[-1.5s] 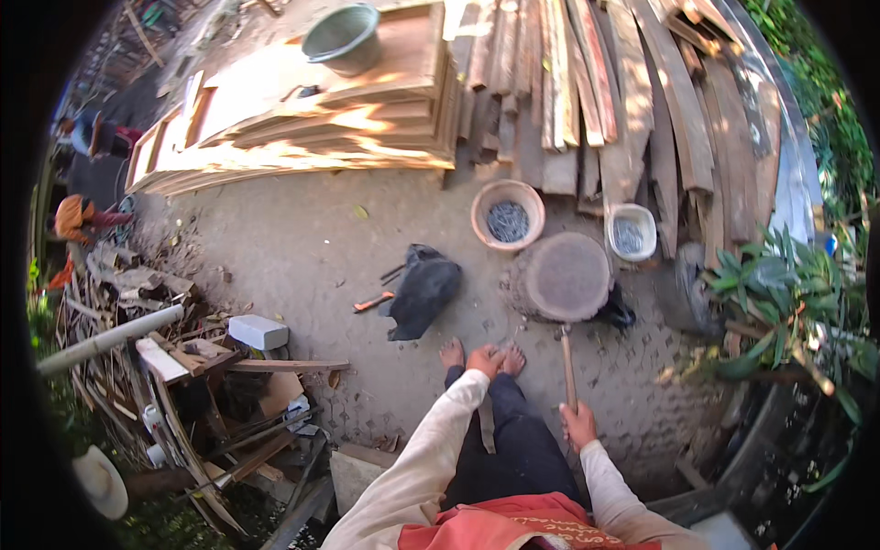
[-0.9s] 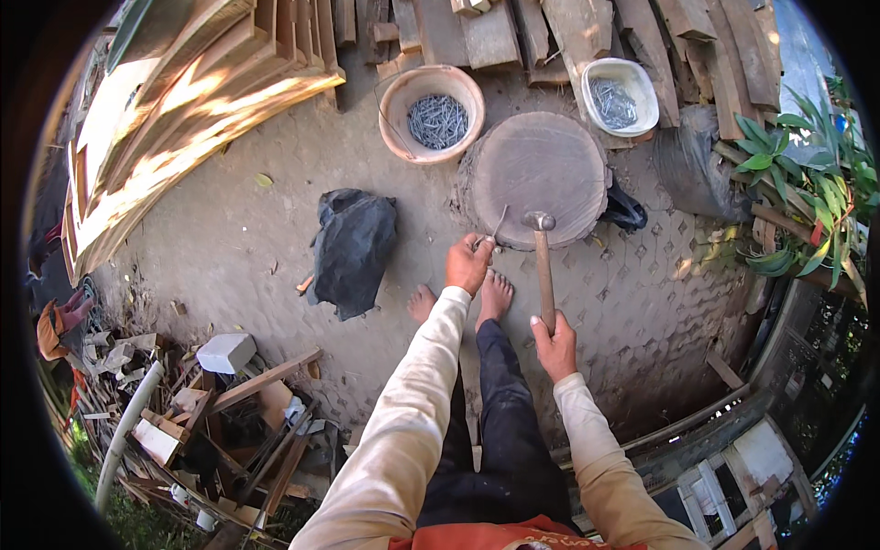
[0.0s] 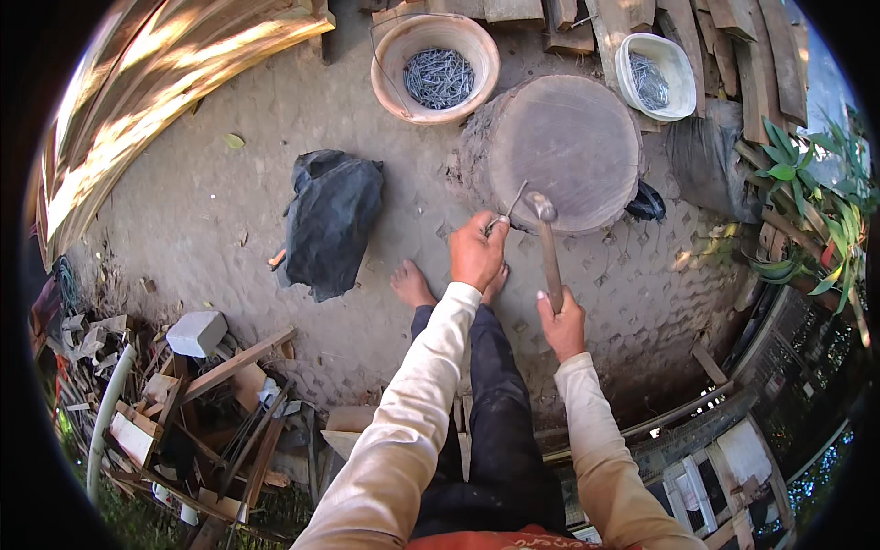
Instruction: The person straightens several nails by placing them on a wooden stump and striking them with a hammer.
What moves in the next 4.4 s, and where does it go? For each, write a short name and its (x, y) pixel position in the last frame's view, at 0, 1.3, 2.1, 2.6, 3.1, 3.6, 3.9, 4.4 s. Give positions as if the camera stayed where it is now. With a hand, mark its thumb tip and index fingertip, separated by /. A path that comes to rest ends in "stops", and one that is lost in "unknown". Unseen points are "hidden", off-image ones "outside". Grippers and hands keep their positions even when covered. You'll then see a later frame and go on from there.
wooden-handled hammer: (549, 247) (558, 255) (597, 217) (546, 178) (597, 194) (596, 237) (559, 232) (579, 231)
bunch of rusty bent nails: (500, 217) (497, 221) (504, 244) (496, 251) (491, 199) stops
left hand: (503, 223)/(496, 224) (501, 222)/(492, 227) (517, 240)/(520, 245) (511, 249)/(509, 233) (496, 205)/(491, 196) (500, 196)/(493, 189) stops
right hand: (543, 299)/(553, 302) (536, 309)/(545, 317) (539, 275)/(544, 270) (544, 261)/(549, 240) (563, 264)/(573, 252) (551, 298)/(564, 288) stops

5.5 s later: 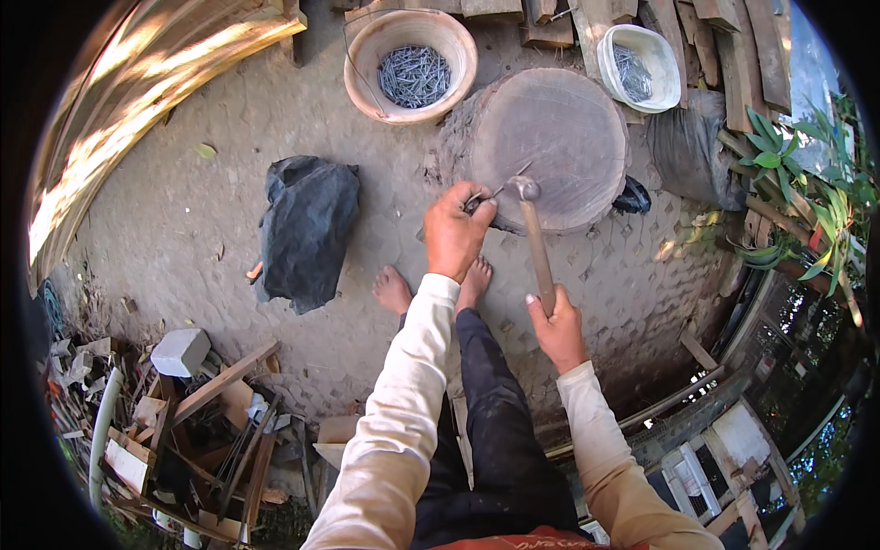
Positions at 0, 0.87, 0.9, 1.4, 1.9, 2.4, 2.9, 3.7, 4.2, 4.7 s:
wooden-handled hammer: (536, 242) (544, 232) (546, 233) (547, 251) (578, 252) (529, 233) (571, 241) (555, 229) (554, 244) (553, 231)
bunch of rusty bent nails: (481, 201) (484, 206) (486, 206) (482, 206) (487, 206) (490, 200) stops
left hand: (488, 204)/(480, 196) (494, 207)/(485, 202) (495, 207)/(486, 202) (497, 207)/(486, 203) (500, 208)/(488, 204) (502, 206)/(488, 202) (506, 211)/(495, 206) (502, 208)/(493, 206) stops
right hand: (531, 300)/(544, 298) (537, 295)/(551, 295) (535, 295)/(549, 295) (532, 302)/(542, 301) (542, 307)/(553, 307) (533, 293)/(546, 288) (541, 304)/(553, 307) (544, 279)/(551, 284) (537, 291)/(546, 294) (540, 291)/(550, 291)

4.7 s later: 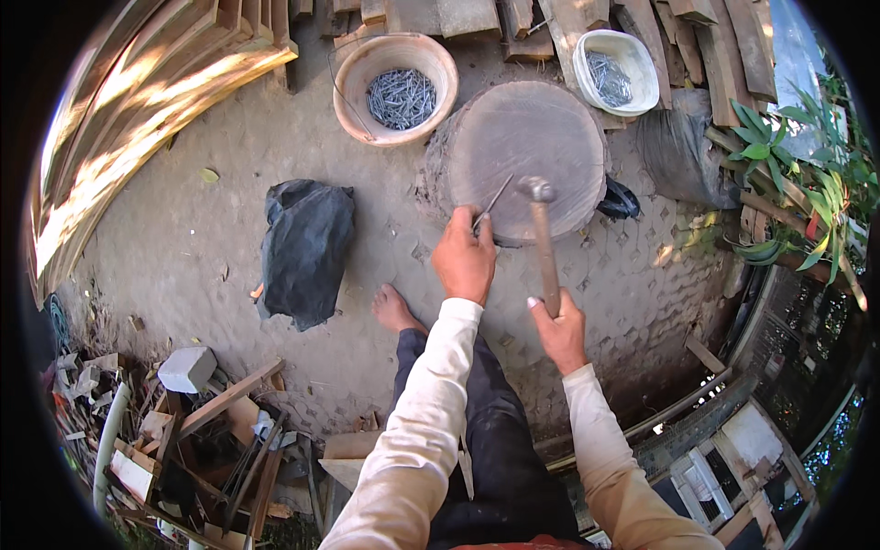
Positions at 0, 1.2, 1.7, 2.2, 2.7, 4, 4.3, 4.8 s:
wooden-handled hammer: (543, 241) (517, 227) (497, 215) (525, 197) (554, 221) (621, 324) (576, 316) (545, 271)
bunch of rusty bent nails: (481, 219) (480, 275) (486, 277) (479, 284) (483, 276) (496, 250) stops
left hand: (485, 218)/(474, 215) (443, 240)/(490, 223) (458, 247)/(506, 225) (463, 247)/(485, 247) (503, 272)/(506, 267) (502, 247)/(492, 253) stops
right hand: (532, 300)/(543, 301) (522, 284)/(535, 276) (504, 289)/(512, 283) (508, 281)/(512, 279) (512, 259)/(515, 263) (551, 332)/(557, 333) (537, 332)/(548, 331) (540, 319)/(549, 323)

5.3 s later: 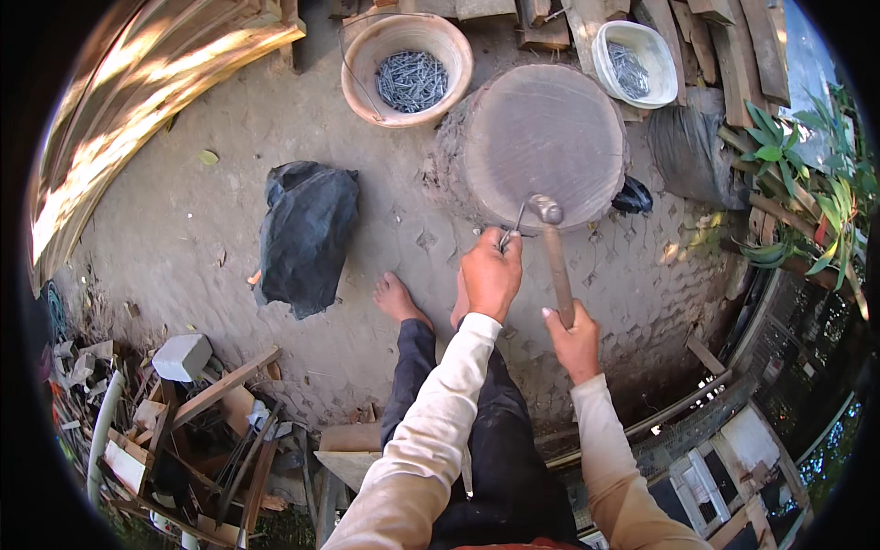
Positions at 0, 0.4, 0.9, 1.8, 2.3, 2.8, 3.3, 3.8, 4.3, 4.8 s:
wooden-handled hammer: (555, 258) (579, 200) (564, 173) (564, 173) (564, 173) (564, 173) (585, 265) (550, 272) (625, 320) (551, 272)
bunch of rusty bent nails: (507, 238) (498, 262) (466, 315) (431, 298) (434, 296) (472, 276) (504, 248) (498, 252) stops
left hand: (516, 234)/(506, 241) (511, 256)/(511, 266) (480, 304)/(495, 303) (392, 276)/(426, 251) (448, 285)/(455, 288) (495, 270)/(496, 274) (515, 241)/(510, 252) (510, 243)/(502, 254) stops
right hand: (551, 309)/(560, 315) (571, 259)/(587, 253) (506, 280)/(505, 275) (448, 328)/(449, 316) (495, 299)/(493, 290) (580, 246)/(601, 217) (551, 317)/(556, 313) (552, 330)/(560, 330) (557, 325)/(567, 322) (548, 329)/(558, 328)

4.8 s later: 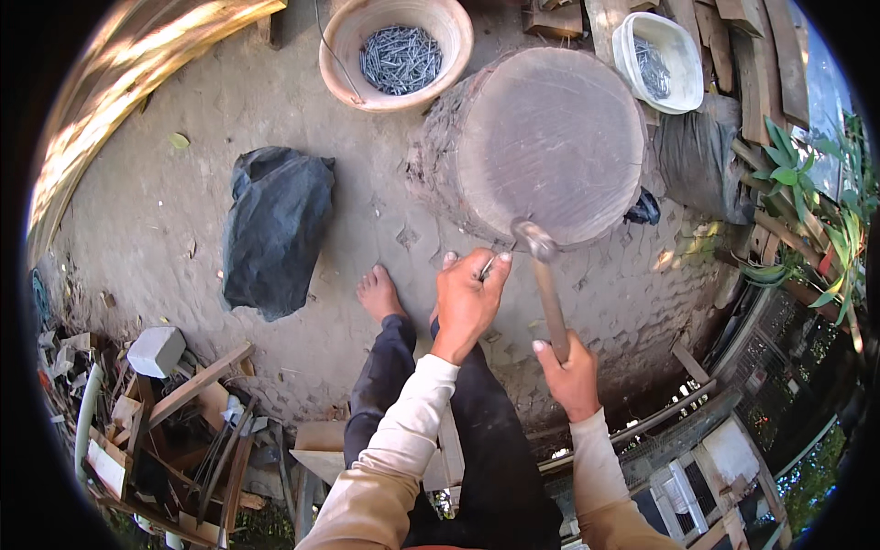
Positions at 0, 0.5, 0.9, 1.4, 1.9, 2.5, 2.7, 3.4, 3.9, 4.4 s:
wooden-handled hammer: (547, 289) (587, 307) (579, 311) (632, 209) (561, 175) (673, 182) (602, 250) (619, 252) (561, 230) (635, 198)
bunch of rusty bent nails: (488, 267) (495, 267) (489, 267) (480, 271) (466, 266) (509, 196) (501, 186) (493, 172) (492, 171) (492, 206)
left hand: (505, 256)/(495, 271) (511, 260)/(503, 274) (508, 257)/(498, 274) (508, 260)/(510, 276) (499, 261)/(496, 239) (514, 202)/(517, 188) (510, 193)/(505, 182) (506, 180)/(493, 176) (505, 178)/(490, 176) (505, 218)/(491, 208)
right hand: (539, 349)/(549, 347) (544, 353)/(551, 351) (545, 342)/(556, 347) (551, 271)/(546, 268) (542, 264)/(542, 259) (606, 253)/(615, 238) (554, 314)/(561, 305) (563, 315)/(569, 312) (548, 294)/(559, 296) (598, 260)/(616, 252)

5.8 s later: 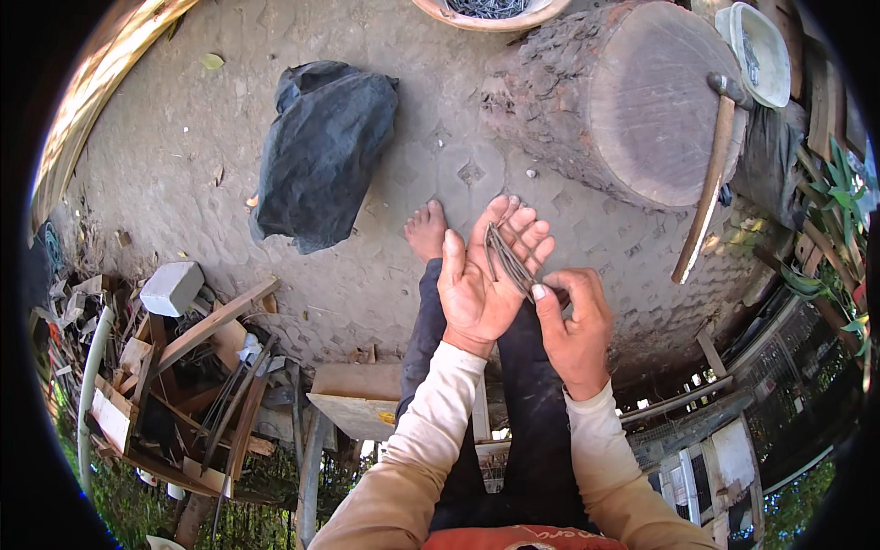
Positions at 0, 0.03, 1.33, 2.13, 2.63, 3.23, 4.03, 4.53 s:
wooden-handled hammer: (716, 165) (716, 165) (694, 144) (676, 203) (730, 238) (710, 227) (671, 203) (709, 216)
bunch of rusty bent nails: (507, 258) (507, 258) (624, 133) (619, 131) (618, 144) (623, 146) (632, 148) (631, 146)
left hand: (445, 230)/(506, 197) (445, 230)/(503, 199) (626, 137)/(619, 125) (623, 138)/(619, 126) (623, 148)/(618, 137) (631, 149)/(626, 138) (628, 155)/(619, 149) (629, 156)/(618, 148)
right hand: (546, 292)/(554, 274) (542, 294)/(550, 277) (679, 219)/(710, 199) (646, 275)/(662, 263) (675, 309)/(693, 287) (673, 302)/(682, 287) (659, 281)/(672, 268) (669, 273)/(678, 268)

